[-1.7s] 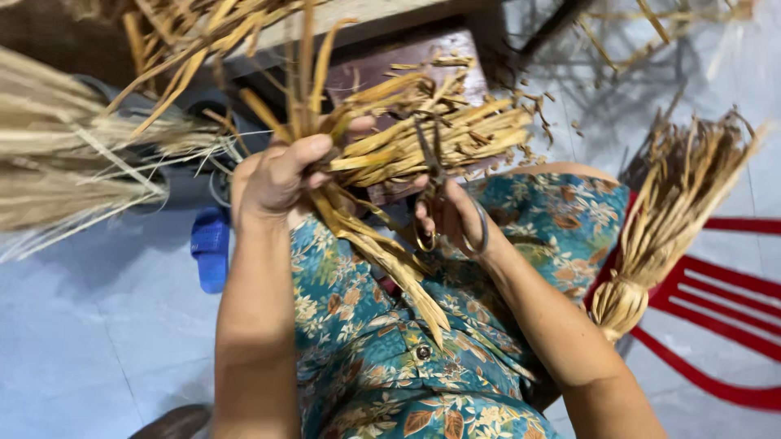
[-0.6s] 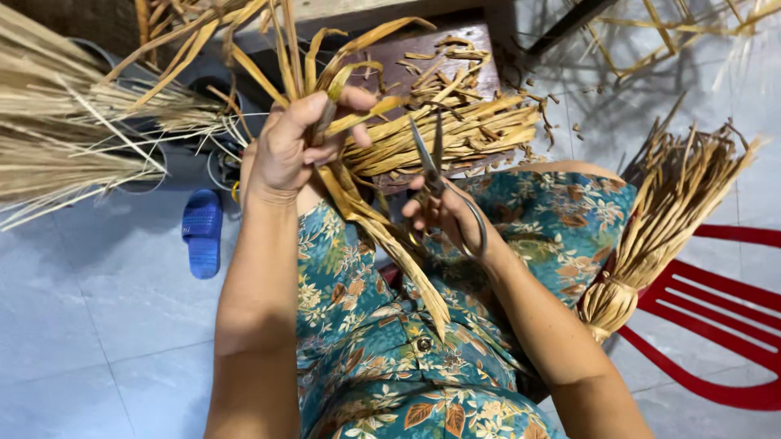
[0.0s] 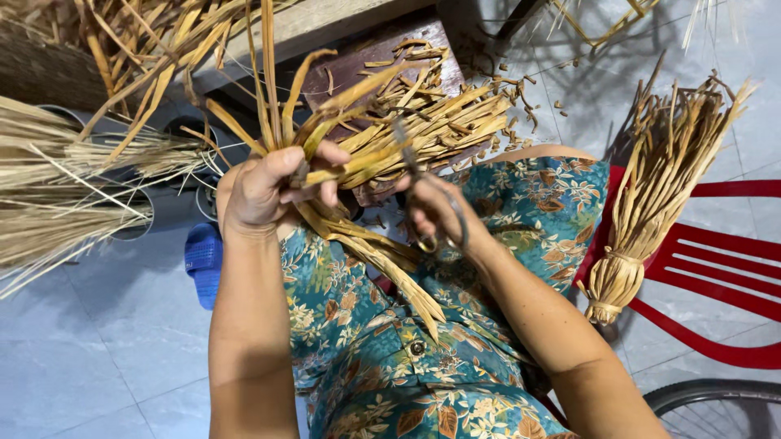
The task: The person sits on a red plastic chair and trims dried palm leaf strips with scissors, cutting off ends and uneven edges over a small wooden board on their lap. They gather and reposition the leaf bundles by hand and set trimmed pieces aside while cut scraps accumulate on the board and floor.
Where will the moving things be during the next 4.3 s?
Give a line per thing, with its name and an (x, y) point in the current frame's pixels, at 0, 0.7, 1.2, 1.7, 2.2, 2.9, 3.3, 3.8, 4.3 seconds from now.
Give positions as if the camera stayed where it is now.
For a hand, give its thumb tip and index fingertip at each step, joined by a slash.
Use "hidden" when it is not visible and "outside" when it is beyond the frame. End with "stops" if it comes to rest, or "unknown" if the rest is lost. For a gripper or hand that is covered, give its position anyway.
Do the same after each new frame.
large metal scissors: (419, 183) (422, 162) (425, 144) (374, 155) (471, 43) (338, 116) (378, 90) (377, 93) (372, 102)
bunch of long dried leaf strips: (299, 189) (354, 198) (338, 163) (349, 150) (426, 122) (289, 125) (274, 114) (323, 113) (335, 122)
left hand: (292, 152)/(337, 155) (356, 197)/(394, 174) (338, 117)/(336, 78) (333, 93)/(322, 50) (447, 186)/(443, 171) (276, 98)/(290, 97) (176, 84)/(191, 88) (294, 91)/(283, 79) (355, 137)/(340, 121)
right hand: (419, 184)/(401, 188) (425, 167)/(400, 168) (398, 181)/(401, 136) (356, 193)/(366, 139) (422, 86)/(441, 30) (361, 173)/(357, 111) (395, 135)/(405, 71) (401, 113)/(402, 70) (402, 121)/(405, 88)

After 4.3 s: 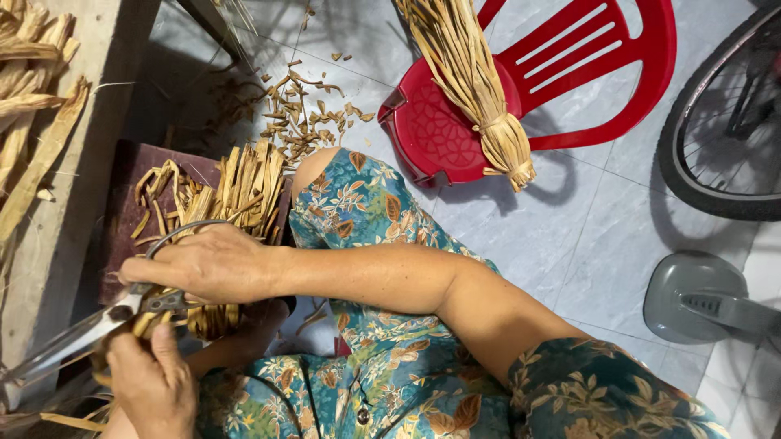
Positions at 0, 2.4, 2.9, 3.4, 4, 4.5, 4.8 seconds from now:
large metal scissors: (122, 312) (223, 113) (227, 104) (224, 102) (197, 143) (179, 213) (176, 212)
thick bunch of dried leaf strips: hidden hidden hidden (202, 215) (172, 258) (112, 267) (109, 274)
right hand: (175, 279)/(132, 273) (195, 140)/(197, 116) (200, 115)/(190, 100) (199, 123)/(193, 106) (174, 198)/(168, 154) (204, 260)/(161, 200) (196, 251)/(172, 216)

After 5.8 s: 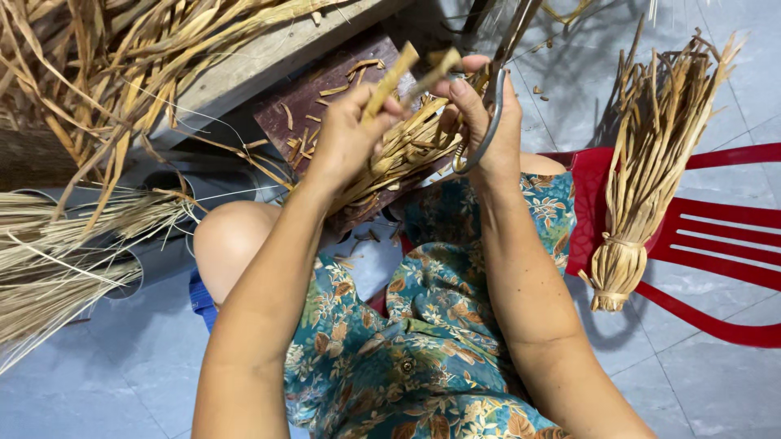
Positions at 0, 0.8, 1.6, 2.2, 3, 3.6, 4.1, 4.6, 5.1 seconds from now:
large metal scissors: (498, 71) (454, 81) (432, 114) (474, 80) (501, 74) (439, 97) (410, 126) (498, 82) (522, 70)
thick bunch of dried leaf strips: (369, 116) (363, 115) (326, 112) (349, 129) (346, 138) (333, 128) (309, 123) (324, 108) (365, 137)
left hand: (392, 117)/(390, 112) (373, 106)/(387, 90) (340, 90)/(350, 76) (374, 125)/(361, 110) (363, 140)/(372, 125) (358, 114)/(358, 95) (325, 127)/(336, 101) (349, 97)/(345, 90) (398, 135)/(386, 123)
right hand: (458, 83)/(471, 62) (416, 118)/(437, 79) (411, 133)/(414, 115) (450, 90)/(444, 81) (438, 102)/(461, 67) (394, 137)/(409, 97) (399, 166)/(397, 128) (476, 90)/(465, 81) (518, 75)/(488, 67)

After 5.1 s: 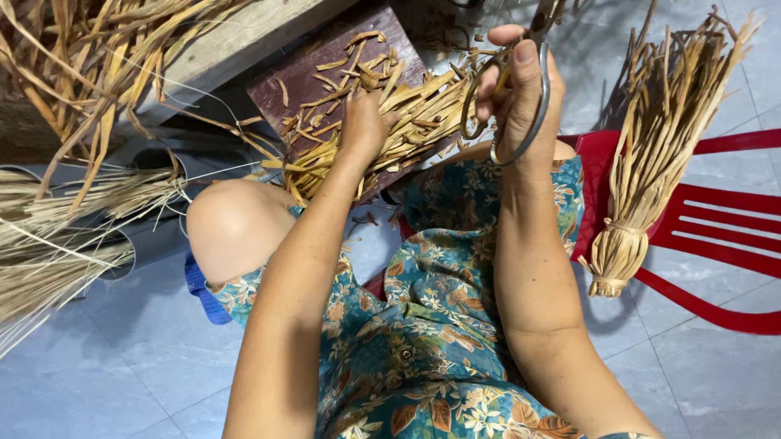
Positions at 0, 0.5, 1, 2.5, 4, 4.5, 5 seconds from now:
large metal scissors: (535, 43) (456, 70) (429, 94) (535, 37) (428, 81) (426, 86) (402, 103)
thick bunch of dried leaf strips: (364, 116) (309, 84) (318, 86) (354, 119) (315, 122) (301, 116) (296, 113)
left hand: (399, 114)/(387, 101) (345, 67)/(343, 64) (357, 79)/(353, 71) (382, 122)/(373, 112) (341, 99)/(354, 87) (326, 95)/(333, 88) (332, 98)/(335, 93)
right hand: (531, 47)/(498, 39) (433, 89)/(438, 72) (409, 111)/(411, 98) (523, 39)/(498, 35) (386, 129)/(397, 86) (396, 122)/(403, 83) (388, 141)/(392, 115)

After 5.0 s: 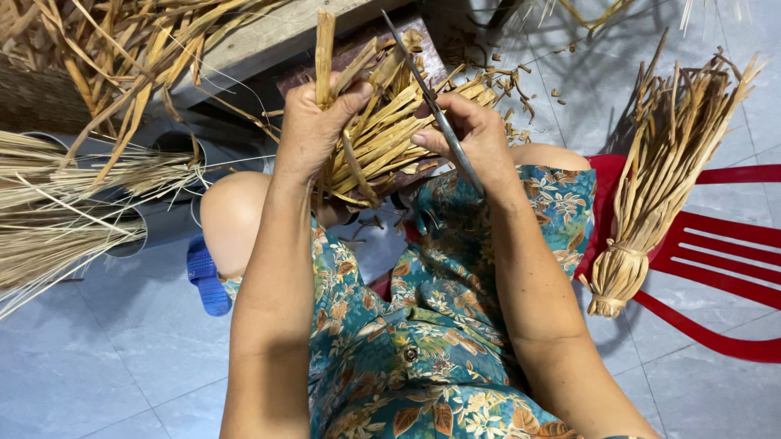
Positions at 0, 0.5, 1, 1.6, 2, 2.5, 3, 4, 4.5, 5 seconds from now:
large metal scissors: (432, 104) (493, 70) (490, 73) (523, 69) (473, 89) (475, 86) (476, 79) (487, 78) (550, 63) (526, 63)
thick bunch of dried leaf strips: (332, 104) (337, 82) (346, 80) (349, 112) (356, 118) (369, 112) (397, 117) (353, 97) (381, 96) (339, 78)
left hand: (368, 93)/(370, 88) (361, 59)/(359, 67) (374, 70)/(358, 59) (388, 104)/(381, 84) (378, 86)/(389, 80) (384, 89)/(401, 83) (426, 118)/(424, 95) (368, 76)/(377, 66) (403, 91)/(395, 78) (367, 63)/(355, 53)
right hand: (415, 138)/(420, 115) (465, 85)/(463, 81) (461, 74)/(459, 76) (460, 91)/(488, 57) (418, 118)/(440, 82) (417, 117)/(439, 82) (435, 105)/(450, 77) (463, 101)/(466, 94) (537, 63)/(519, 61) (500, 66)/(494, 62)

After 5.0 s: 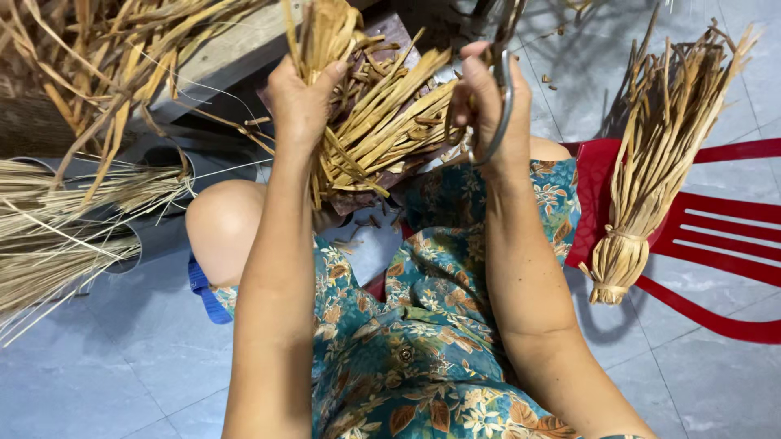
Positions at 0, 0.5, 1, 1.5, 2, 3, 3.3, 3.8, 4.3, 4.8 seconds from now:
large metal scissors: (498, 55) (447, 64) (414, 102) (390, 123) (393, 115) (405, 114) (400, 110) (407, 82) (374, 105) (347, 149)
thick bunch of dried leaf strips: (315, 83) (351, 132) (332, 127) (328, 129) (298, 129) (317, 135) (311, 133) (0, 204) outside outside
left hand: (342, 65)/(329, 55) (381, 144)/(373, 115) (344, 104)/(351, 101) (342, 115)/(356, 98) (326, 112)/(328, 106) (350, 137)/(346, 131) (344, 134)/(335, 107) outside/(50, 151) outside outside
right hand: (470, 61)/(467, 56) (404, 95)/(414, 66) (381, 147)/(388, 104) (364, 164)/(368, 126) (384, 158)/(384, 111) (392, 158)/(400, 108) (392, 147)/(395, 115) (385, 123)/(391, 96) (366, 136)/(374, 112) (345, 158)/(334, 156)

